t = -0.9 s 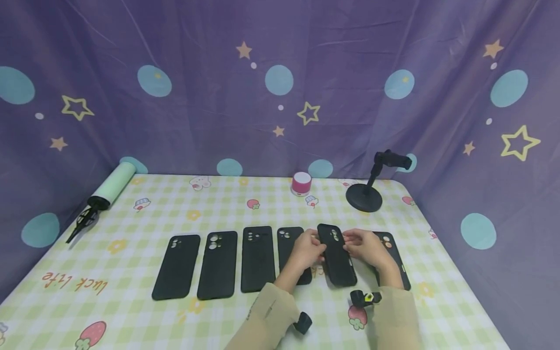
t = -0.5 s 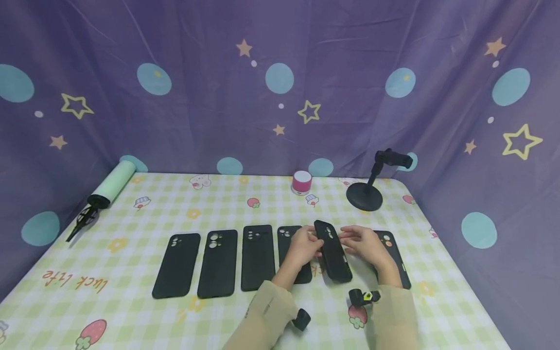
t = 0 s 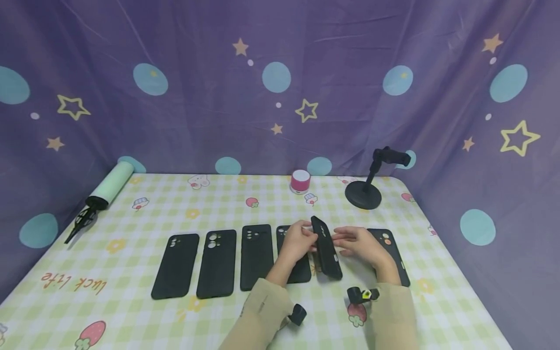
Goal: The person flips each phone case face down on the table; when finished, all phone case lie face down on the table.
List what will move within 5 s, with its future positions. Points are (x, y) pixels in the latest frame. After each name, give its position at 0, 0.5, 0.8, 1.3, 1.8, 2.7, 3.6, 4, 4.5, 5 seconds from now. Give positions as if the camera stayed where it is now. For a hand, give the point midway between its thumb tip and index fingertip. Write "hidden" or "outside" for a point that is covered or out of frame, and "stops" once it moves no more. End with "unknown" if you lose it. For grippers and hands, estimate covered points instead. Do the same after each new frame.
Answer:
left hand: (309, 230) (312, 228) (314, 228) (318, 239) (317, 242) (314, 240) (312, 240) (315, 235) (343, 235) (362, 250)
right hand: (328, 235) (323, 238) (321, 237) (324, 236) (332, 233) (337, 243) (333, 242) (346, 231) (392, 233) (392, 251)

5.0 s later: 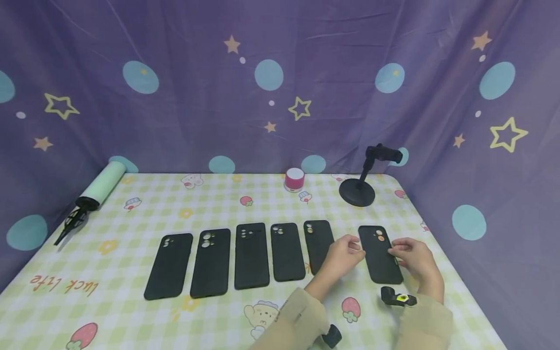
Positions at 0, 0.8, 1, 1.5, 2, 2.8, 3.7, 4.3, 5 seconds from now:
black phone case: (381, 255) (379, 253) (378, 251) (365, 247) (359, 247) (356, 242) (359, 242) (364, 244) (363, 247)
left hand: (356, 248) (358, 254) (358, 254) (350, 245) (346, 244) (349, 238) (351, 248) stops
right hand: (385, 248) (383, 247) (380, 246) (367, 243) (358, 236) (351, 236) (358, 234) (369, 238) (368, 245)

